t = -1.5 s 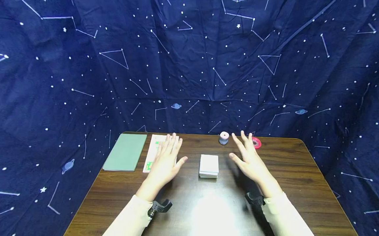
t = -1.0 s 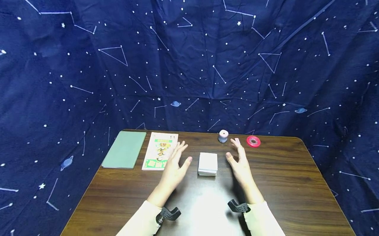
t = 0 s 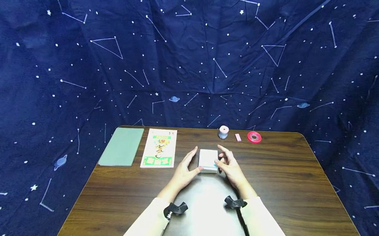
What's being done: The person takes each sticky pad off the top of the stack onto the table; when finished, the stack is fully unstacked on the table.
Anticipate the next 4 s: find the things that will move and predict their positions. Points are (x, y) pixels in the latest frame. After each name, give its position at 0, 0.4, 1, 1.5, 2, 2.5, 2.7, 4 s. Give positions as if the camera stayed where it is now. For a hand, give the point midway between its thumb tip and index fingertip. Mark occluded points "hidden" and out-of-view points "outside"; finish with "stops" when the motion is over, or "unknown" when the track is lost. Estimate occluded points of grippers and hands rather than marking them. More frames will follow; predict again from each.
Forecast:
pale blue sticky pad: (208, 158) (208, 158) (209, 157) (215, 154) (225, 150) (236, 148) (239, 149) (234, 153)
right hand: (209, 152) (206, 155) (207, 155) (211, 153) (223, 148) (234, 145) (236, 145) (231, 149)

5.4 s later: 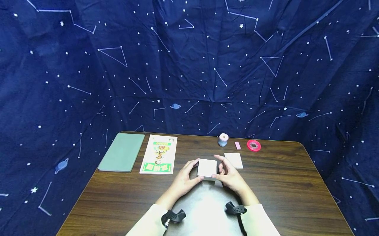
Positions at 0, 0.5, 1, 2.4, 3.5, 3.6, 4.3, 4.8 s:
pale blue sticky pad: (207, 168) (208, 168) (208, 167) (247, 158) (257, 160) stops
right hand: (206, 164) (204, 167) (205, 166) (243, 153) (254, 156) (255, 156) (255, 159) (252, 155)

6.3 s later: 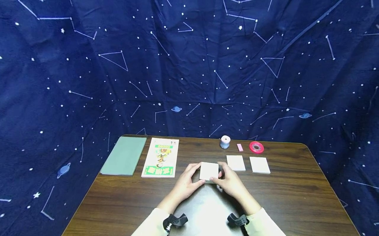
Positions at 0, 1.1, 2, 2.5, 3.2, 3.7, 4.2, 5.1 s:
pale green sticky pad: (209, 171) (210, 172) (220, 169) (251, 159) (285, 161) (286, 166) stops
right hand: (207, 170) (206, 170) (220, 163) (253, 155) (285, 160) (285, 163) stops

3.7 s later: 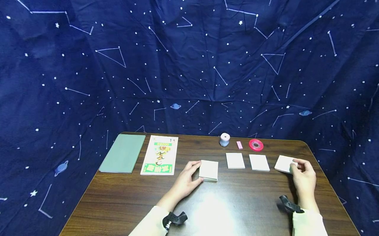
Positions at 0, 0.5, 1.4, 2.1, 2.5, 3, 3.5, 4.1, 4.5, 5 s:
pale green sticky pad: (208, 169) (208, 169) (208, 169) (208, 169) (208, 169) (208, 169) (208, 169) (209, 169) (213, 171) (236, 178)
right hand: (284, 161) (282, 163) (284, 162) (249, 153) (220, 158) (209, 164) (208, 167) (208, 168) (213, 168) (233, 171)

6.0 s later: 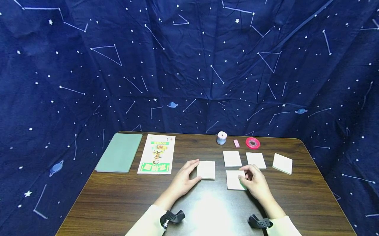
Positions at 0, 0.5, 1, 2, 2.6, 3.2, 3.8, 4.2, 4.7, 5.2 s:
pale green sticky pad: (206, 170) (206, 170) (206, 170) (206, 170) (205, 171) (205, 170) (209, 171) (220, 171) (247, 178) (260, 179)
right hand: (231, 173) (233, 171) (229, 166) (204, 166) (202, 167) (203, 167) (207, 165) (220, 163) (247, 167) (259, 169)

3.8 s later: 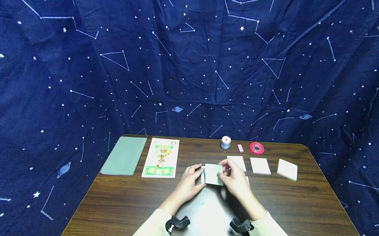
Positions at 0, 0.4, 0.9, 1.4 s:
pale green sticky pad: (214, 174) (225, 174) (252, 182) (265, 184)
right hand: (212, 169) (224, 167) (251, 172) (263, 174)

